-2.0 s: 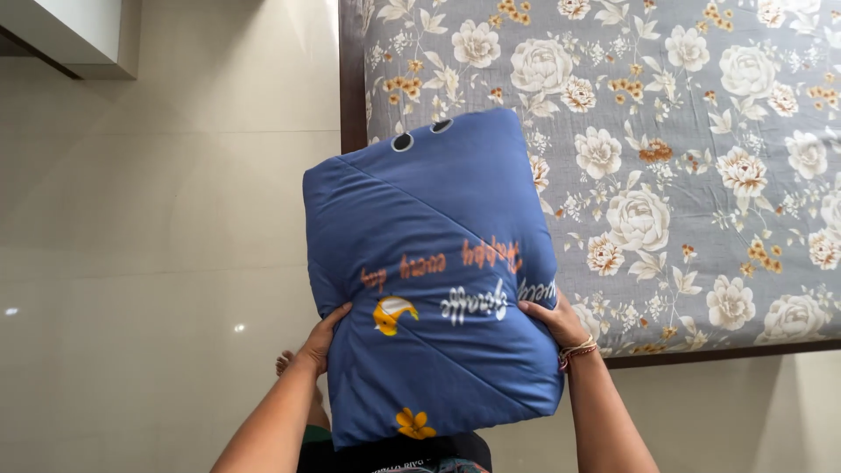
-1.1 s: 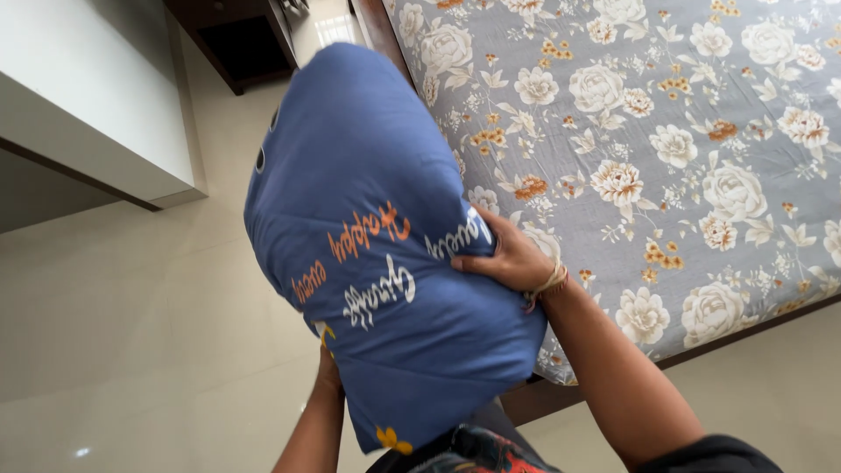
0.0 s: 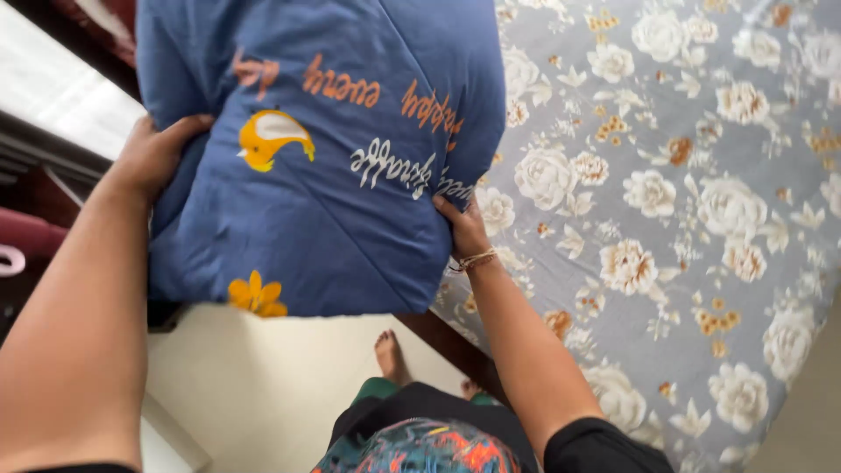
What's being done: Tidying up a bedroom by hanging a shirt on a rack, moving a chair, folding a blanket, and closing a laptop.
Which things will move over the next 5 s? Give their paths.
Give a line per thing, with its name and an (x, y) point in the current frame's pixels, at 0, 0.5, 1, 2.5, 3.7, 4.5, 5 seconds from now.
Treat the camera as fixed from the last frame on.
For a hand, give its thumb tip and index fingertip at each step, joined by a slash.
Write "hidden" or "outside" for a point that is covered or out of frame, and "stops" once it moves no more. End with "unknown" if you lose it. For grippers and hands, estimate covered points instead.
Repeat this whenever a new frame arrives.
folded blue blanket: (322, 151) (459, 165) (525, 335) hidden hidden hidden hidden
left hand: (204, 120)/(205, 115) (416, 231)/(417, 190) outside outside outside outside unknown
right hand: (437, 199)/(444, 172) (474, 318)/(487, 317) outside outside outside outside unknown

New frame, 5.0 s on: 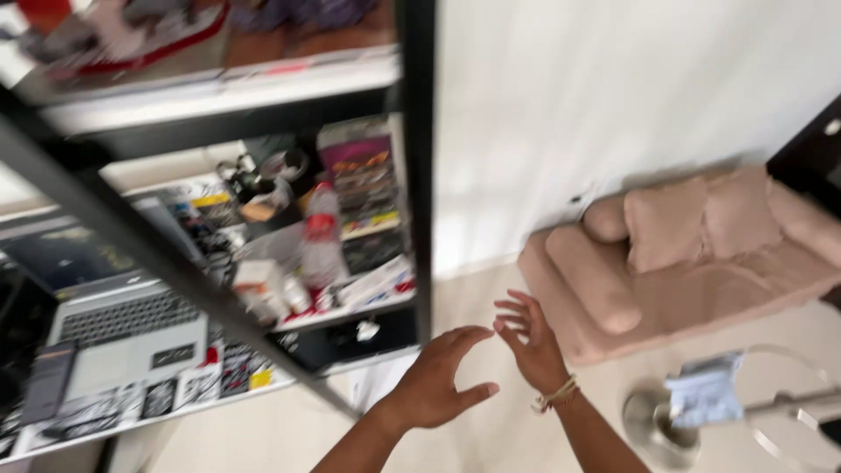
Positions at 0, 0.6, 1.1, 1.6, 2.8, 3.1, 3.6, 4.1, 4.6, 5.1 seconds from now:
grey power plug with cord: hidden outside outside outside outside outside outside outside (415, 74) (401, 149)
left hand: (494, 388)/(487, 332) (568, 169)/(540, 118) (504, 32)/(476, 3) outside outside outside outside outside (453, 47)/(440, 53) (450, 197)/(441, 203)
right hand: (497, 324)/(508, 294) (564, 196)/(570, 165) (516, 71)/(518, 50) outside outside outside outside outside (449, 91)/(443, 94) (438, 150)/(436, 155)

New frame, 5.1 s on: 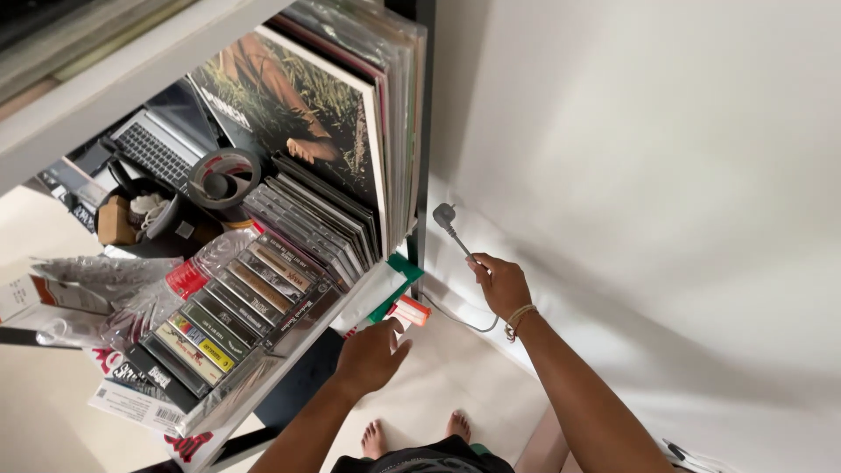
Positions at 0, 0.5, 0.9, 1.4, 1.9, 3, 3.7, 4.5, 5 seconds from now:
larger white tissue: (369, 294) (369, 294) (369, 294) (369, 294) hidden (412, 292) (335, 380) outside outside
left hand: (408, 345)/(398, 336) (392, 302)/(381, 298) (401, 262)/(385, 238) (389, 236)/(380, 239) (367, 270)/(356, 269) (407, 288)/(396, 279) (328, 348)/(367, 334) outside outside
right hand: (472, 263)/(470, 263) (434, 220)/(426, 213) (429, 217)/(423, 215) (422, 241)/(423, 232) (372, 281)/(369, 278) (408, 289)/(409, 274) (349, 384)/(332, 364) outside outside/(136, 457)

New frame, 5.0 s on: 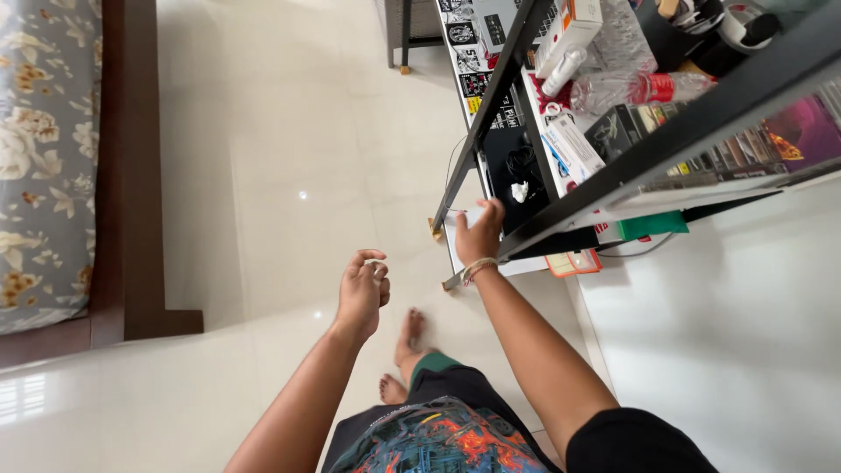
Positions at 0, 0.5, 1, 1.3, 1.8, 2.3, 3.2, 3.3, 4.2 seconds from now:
larger white tissue: (377, 267) (397, 202) (379, 175) (373, 107) hidden hidden outside outside outside
small crumpled white tissue: (519, 192) (513, 165) (468, 139) outside hidden hidden hidden hidden outside
left hand: (371, 274)/(377, 257) (390, 150)/(404, 153) (373, 95)/(381, 106) (347, 16)/(369, 27) outside outside outside outside outside
right hand: (459, 212)/(479, 200) (499, 171)/(522, 161) (456, 137)/(465, 137) (340, 11)/outside outside outside outside outside outside

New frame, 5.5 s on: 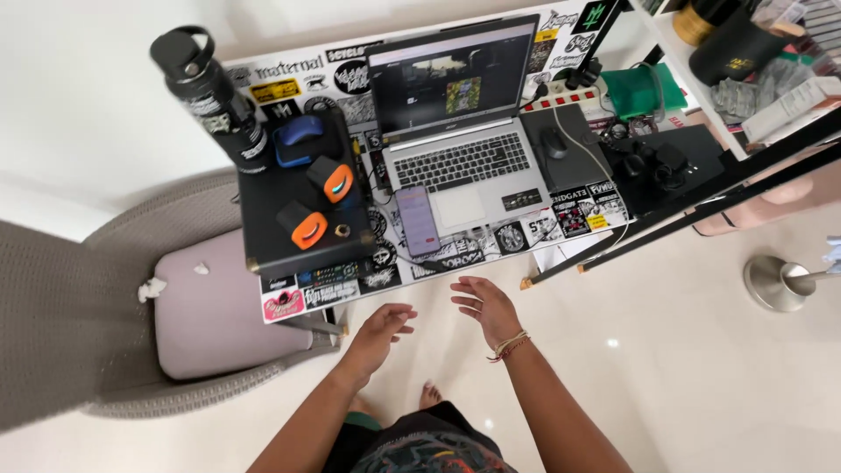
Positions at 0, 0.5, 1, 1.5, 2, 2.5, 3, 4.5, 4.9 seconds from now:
smartphone: (418, 219) (418, 219) (421, 158) (418, 147) (419, 131) (434, 140) (433, 359) outside outside
left hand: (402, 315)/(411, 311) (409, 196)/(389, 199) (453, 151)/(411, 143) (441, 146)/(393, 134) (440, 134)/(403, 134) (456, 146)/(415, 154) (455, 345)/(429, 385) outside outside
right hand: (478, 280)/(462, 280) (471, 190)/(462, 195) (493, 135)/(484, 141) (521, 97)/(511, 102) (498, 89)/(488, 97) (456, 98)/(448, 109) (427, 240)/(420, 254) outside outside

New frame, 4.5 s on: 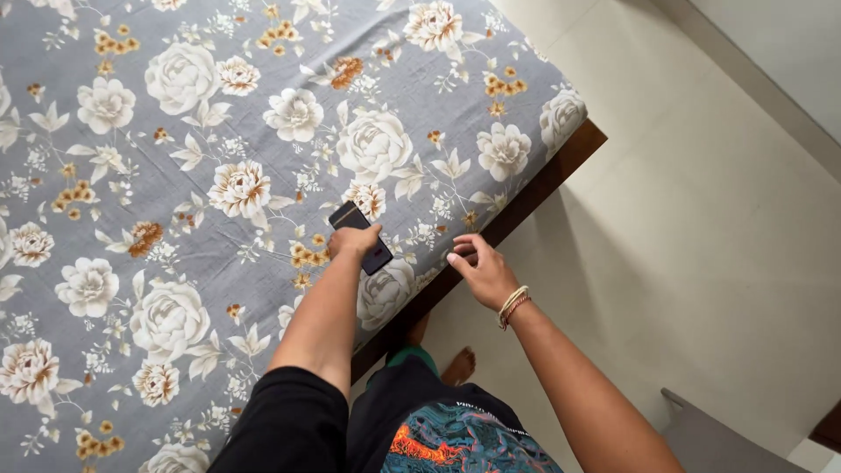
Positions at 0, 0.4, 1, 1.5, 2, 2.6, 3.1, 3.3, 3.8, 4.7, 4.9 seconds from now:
smartphone: (360, 236) (360, 236) (352, 303) hidden hidden hidden hidden hidden hidden hidden hidden
left hand: (380, 228)/(342, 240) (375, 216)/(333, 238) (536, 276)/(505, 230) outside outside outside outside outside outside outside outside
right hand: (451, 256)/(458, 243) (451, 256)/(459, 244) (537, 320)/(550, 300) outside outside outside outside outside outside outside outside

